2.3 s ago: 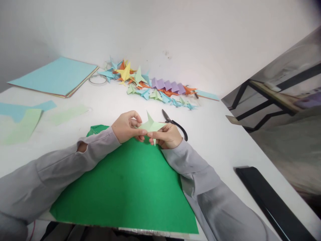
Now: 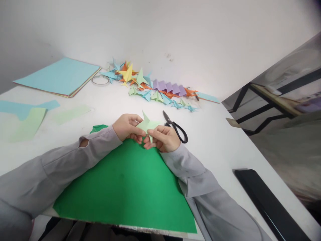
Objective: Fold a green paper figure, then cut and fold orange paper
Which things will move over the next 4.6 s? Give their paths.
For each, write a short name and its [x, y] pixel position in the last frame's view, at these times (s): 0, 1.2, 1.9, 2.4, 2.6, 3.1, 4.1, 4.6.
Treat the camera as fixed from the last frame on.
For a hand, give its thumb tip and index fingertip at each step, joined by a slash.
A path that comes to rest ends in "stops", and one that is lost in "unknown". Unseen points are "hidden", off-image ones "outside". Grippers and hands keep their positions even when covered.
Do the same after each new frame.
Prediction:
light green origami figure: [147, 125] [148, 125] [151, 126] [153, 125] stops
left hand: [149, 137]/[144, 126] [151, 135]/[150, 130] [151, 135]/[146, 125] [148, 132]/[147, 123] [147, 131]/[149, 122] [145, 127]/[151, 120] [153, 134]/[147, 124] [152, 135]/[148, 125]
right hand: [148, 131]/[151, 137] [150, 129]/[154, 139] [147, 133]/[148, 142] [150, 131]/[150, 139] [151, 129]/[153, 138] [155, 127]/[160, 138] [151, 126]/[155, 135] [154, 125]/[158, 135]

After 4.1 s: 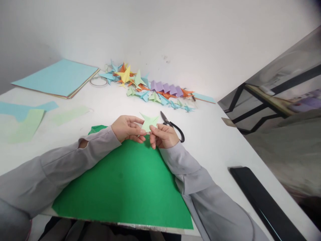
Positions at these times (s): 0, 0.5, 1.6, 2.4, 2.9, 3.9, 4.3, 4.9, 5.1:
light green origami figure: [149, 123] [150, 124] [144, 136] [145, 124] [144, 125] [144, 126] [143, 124] stops
left hand: [150, 134]/[145, 124] [149, 135]/[146, 125] [149, 132]/[149, 123] [149, 132]/[146, 124] [149, 133]/[144, 126] [146, 133]/[144, 129] [148, 134]/[142, 131] [147, 123]/[142, 128] [148, 125]/[141, 131]
right hand: [149, 126]/[152, 135] [151, 125]/[155, 135] [145, 132]/[152, 139] [147, 130]/[148, 133] [144, 133]/[148, 136] [144, 136]/[147, 137] [143, 135]/[148, 136] [145, 133]/[143, 129] [144, 134]/[142, 132]

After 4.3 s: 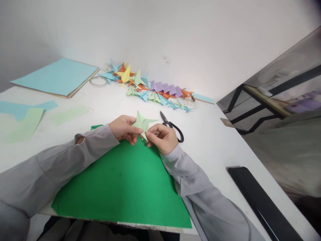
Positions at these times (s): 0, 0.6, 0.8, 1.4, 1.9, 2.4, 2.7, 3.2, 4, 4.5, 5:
left hand: [148, 134]/[141, 131] [147, 122]/[141, 127] [147, 125]/[141, 130] [147, 131]/[146, 126] [147, 128]/[145, 129] [148, 128]/[142, 126] [148, 128]/[139, 123] [142, 125]/[139, 124] [145, 129]/[141, 125] [146, 127]/[141, 125] [150, 132]/[140, 126]
right hand: [143, 135]/[148, 135] [145, 132]/[142, 129] [143, 133]/[141, 132] [147, 128]/[147, 127] [147, 127]/[151, 128] stops

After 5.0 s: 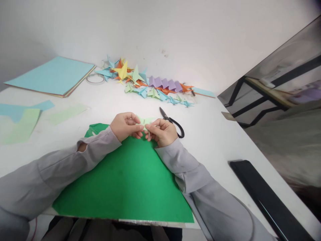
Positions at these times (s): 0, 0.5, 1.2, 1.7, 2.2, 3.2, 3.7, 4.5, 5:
light green origami figure: [145, 123] [145, 121] [148, 121] [150, 122] [150, 122] [147, 126] [145, 120] [142, 118] [142, 116]
left hand: [149, 129]/[139, 123] [150, 128]/[139, 122] [150, 128]/[141, 125] [151, 130]/[144, 128] [151, 130]/[145, 129] [150, 129]/[144, 126] [148, 126]/[140, 123] [143, 121]/[139, 115] [144, 124]/[139, 113]
right hand: [145, 125]/[152, 127] [143, 126]/[145, 133] [149, 125]/[149, 132] [145, 125]/[148, 141] [145, 124]/[150, 142] [149, 118]/[143, 140] [147, 123]/[152, 124] [145, 130]/[141, 127] [147, 127]/[142, 126]

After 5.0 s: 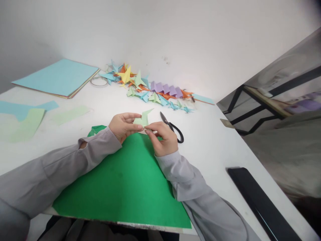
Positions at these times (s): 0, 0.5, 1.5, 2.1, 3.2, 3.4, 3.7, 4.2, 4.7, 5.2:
right hand: [148, 130]/[143, 129] [149, 128]/[146, 130] [148, 126]/[153, 128] stops

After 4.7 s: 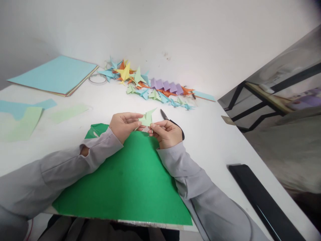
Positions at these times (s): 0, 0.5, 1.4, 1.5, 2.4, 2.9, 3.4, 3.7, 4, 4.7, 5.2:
light green origami figure: [146, 119] [145, 120] [145, 119] [146, 119] [143, 120] [145, 116] [145, 117] [144, 117] [145, 116] [144, 124] [142, 128]
left hand: [146, 124]/[143, 117] [150, 129]/[143, 117] [147, 120]/[134, 112] [144, 111]/[133, 112] [155, 126]/[149, 133] [151, 122]/[143, 127] [150, 121]/[143, 127] [152, 124]/[145, 129] [150, 119]/[144, 128] [152, 124]/[144, 138] [151, 122]/[146, 132]
right hand: [150, 124]/[155, 126] [147, 125]/[152, 127] [151, 125]/[154, 121] [151, 124]/[155, 120] [151, 127]/[151, 120] [149, 123]/[152, 117] [149, 123]/[152, 118] [148, 123]/[151, 118] [148, 123]/[151, 119] [148, 121]/[145, 135] [149, 122]/[146, 139]

